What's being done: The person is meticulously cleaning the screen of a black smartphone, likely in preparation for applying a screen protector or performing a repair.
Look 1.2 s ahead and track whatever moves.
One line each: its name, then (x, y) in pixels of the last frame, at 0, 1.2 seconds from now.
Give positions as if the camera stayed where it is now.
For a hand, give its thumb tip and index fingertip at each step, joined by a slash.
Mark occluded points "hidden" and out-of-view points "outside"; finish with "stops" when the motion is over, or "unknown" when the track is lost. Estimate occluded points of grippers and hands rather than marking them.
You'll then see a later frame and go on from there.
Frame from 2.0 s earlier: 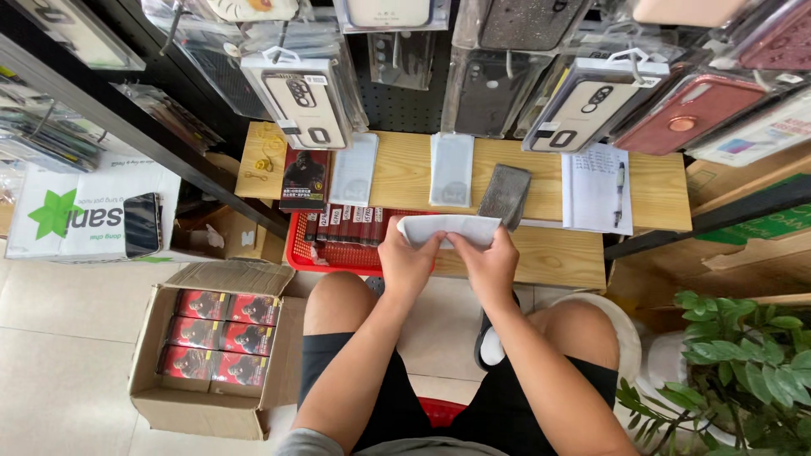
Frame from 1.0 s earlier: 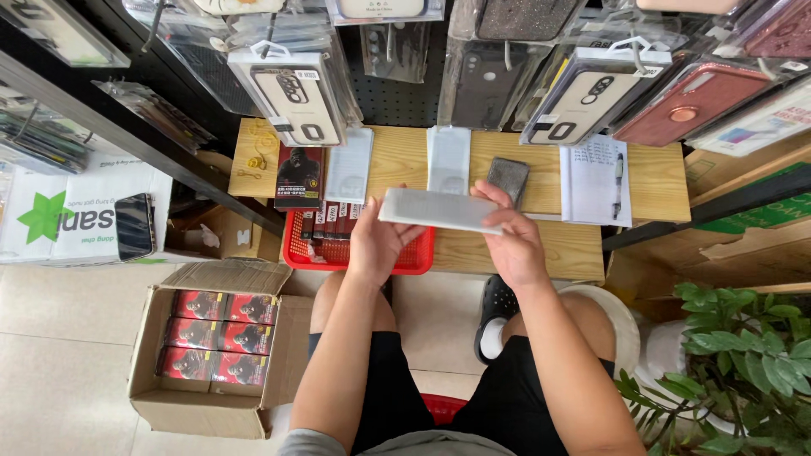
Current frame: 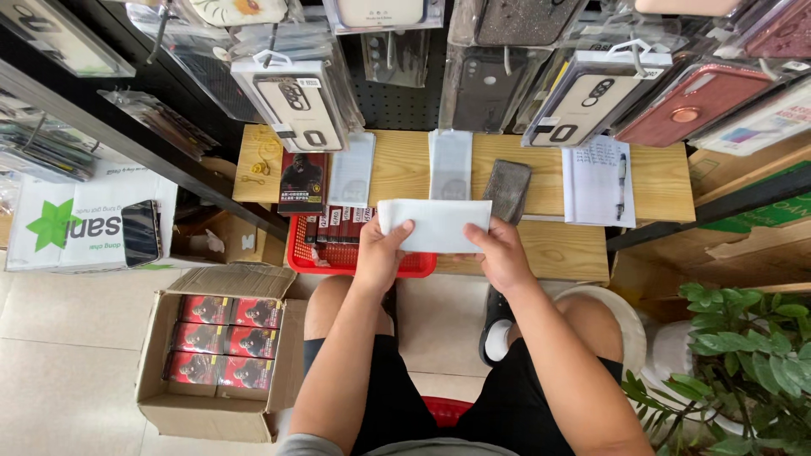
white screen protector sleeve: (435, 225) (442, 169)
left hand: (411, 221)/(409, 215) (348, 194)/(345, 214)
right hand: (464, 225)/(461, 222) (450, 208)/(458, 189)

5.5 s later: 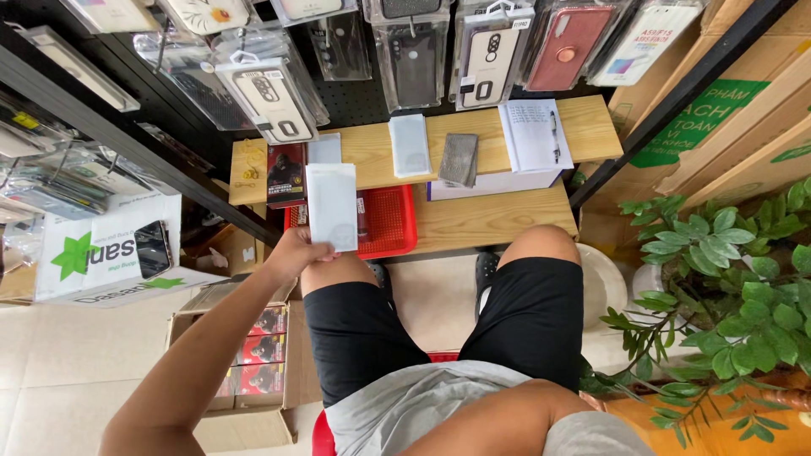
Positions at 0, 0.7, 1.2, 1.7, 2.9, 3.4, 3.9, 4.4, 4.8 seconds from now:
white screen protector sleeve: (332, 206) (331, 227) (329, 216) (328, 216) (366, 253) (363, 249) (374, 229) (401, 201) (384, 228)
left hand: (336, 253)/(337, 247) (329, 268)/(332, 259) (327, 262)/(330, 255) (329, 263)/(330, 257) (393, 300)/(403, 291) (391, 294)/(399, 284) (399, 276)/(405, 263) (409, 225)/(412, 216) (357, 199)/(404, 201)

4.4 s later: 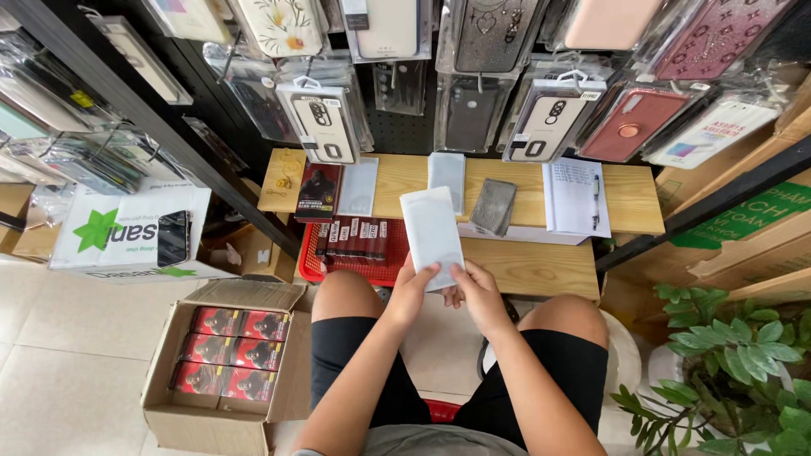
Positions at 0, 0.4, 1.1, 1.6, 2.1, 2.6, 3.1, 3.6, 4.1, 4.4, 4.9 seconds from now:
white screen protector sleeve: (432, 237) (411, 262) (399, 267) (408, 270) (417, 272) (415, 275) (410, 270) (414, 274) (421, 285) (444, 309) (444, 315)
left hand: (437, 265)/(441, 254) (391, 231)/(437, 240) (373, 244)/(424, 245) (383, 245)/(431, 249) (391, 246)/(441, 249) (384, 247)/(442, 253) (383, 247)/(433, 247) (391, 248)/(439, 253) (404, 258)/(449, 274) (443, 283)/(468, 292) (446, 290)/(473, 296)
right hand: (453, 267)/(444, 273) (426, 293)/(425, 301) (457, 275)/(469, 277) (486, 221)/(483, 213) (489, 220)/(481, 207) (492, 221)/(474, 195) (477, 236)/(457, 215) (476, 260)/(476, 252) (481, 262)/(480, 244) (478, 268)/(469, 266) (474, 274)/(473, 277)

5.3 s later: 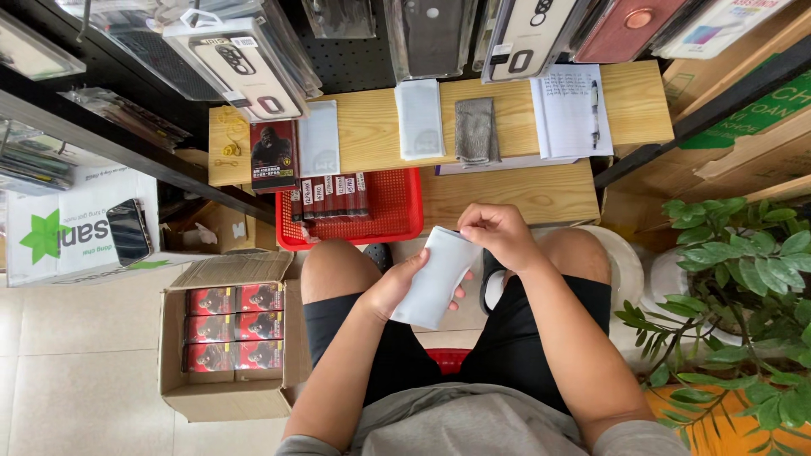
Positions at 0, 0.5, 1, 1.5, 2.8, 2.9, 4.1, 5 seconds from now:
white screen protector sleeve: (435, 277) (438, 282) (449, 297) (436, 283) (435, 225) (437, 227) (407, 228) (403, 232)
black glass screen protector: hidden (463, 223) (530, 204) (449, 272) (439, 226) (443, 229) (409, 229) (405, 232)
left hand: (432, 252)/(463, 249) (425, 243)/(475, 258) (450, 275)/(484, 281) (429, 239)/(478, 256) (411, 193)/(458, 199) (419, 198)/(460, 203) (383, 204)/(428, 204) (377, 191)/(425, 198)
right hand: (461, 233)/(461, 235) (491, 211)/(451, 187) (595, 152)/(554, 151) (457, 208)/(438, 210) (473, 216)/(479, 167) (460, 221)/(460, 171) (420, 265)/(396, 226) (407, 279)/(385, 247)

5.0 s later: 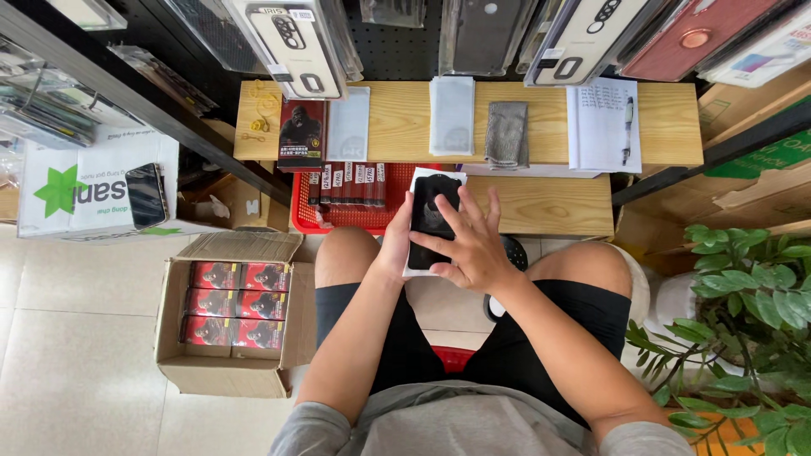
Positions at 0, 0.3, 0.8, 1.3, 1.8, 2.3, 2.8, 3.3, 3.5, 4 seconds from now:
white screen protector sleeve: (432, 224) (438, 233) (443, 232) (441, 229) (443, 235) (441, 235) (410, 212) (432, 221) (444, 234) (441, 229)
black glass screen protector: (433, 224) (443, 235) (447, 233) (444, 230) (449, 237) (444, 236) (416, 213) (435, 226) (448, 240) (444, 233)
left hand: (411, 180)/(458, 193) (428, 195)/(461, 208) (433, 200)/(454, 203) (427, 195)/(455, 201) (433, 201)/(458, 203) (424, 202)/(458, 208) (391, 178)/(431, 185) (412, 196)/(453, 202) (434, 205)/(464, 206) (425, 200)/(453, 203)
right hand: (429, 271)/(410, 237) (446, 246)/(427, 206) (445, 234)/(435, 189) (450, 236)/(444, 188) (449, 231)/(442, 187) (449, 225)/(448, 178) (411, 294)/(393, 249) (439, 266)/(420, 225) (462, 235)/(449, 190) (467, 229)/(463, 179)

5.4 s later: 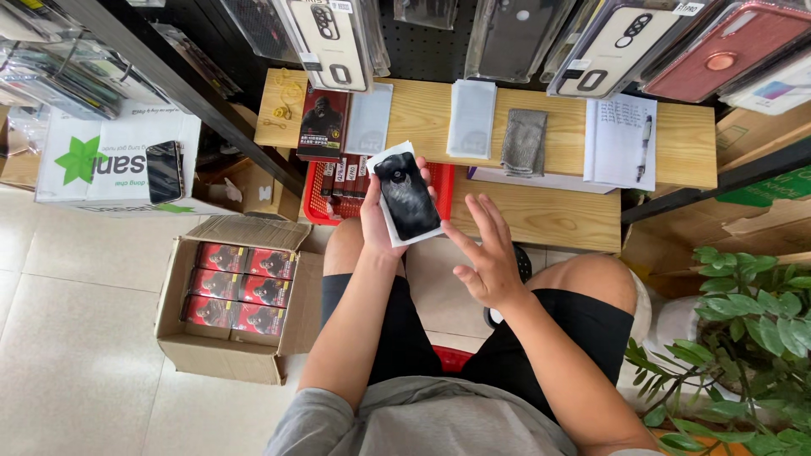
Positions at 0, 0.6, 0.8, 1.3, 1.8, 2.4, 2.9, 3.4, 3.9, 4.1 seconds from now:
white screen protector sleeve: (403, 195) (405, 197) (413, 200) (406, 198) (405, 201) (414, 208) (445, 233) (461, 232) stops
black glass screen protector: (408, 196) (411, 196) (418, 198) (412, 198) (414, 202) (427, 211) (459, 242) (470, 242) stops
left hand: (377, 172)/(413, 156) (381, 174)/(416, 166) (384, 172)/(419, 164) (379, 174)/(419, 165) (380, 171)/(417, 161) (412, 182)/(420, 167) (446, 207)/(457, 182) (483, 255)/(462, 184) stops
right hand: (456, 275)/(441, 223) (449, 275)/(439, 223) (437, 282)/(425, 231) (455, 272)/(441, 226) (440, 294)/(424, 246) (443, 302)/(420, 255) (475, 266)/(453, 222) (514, 230)/(480, 204) (480, 233)/(477, 194) (471, 236)/(476, 193)

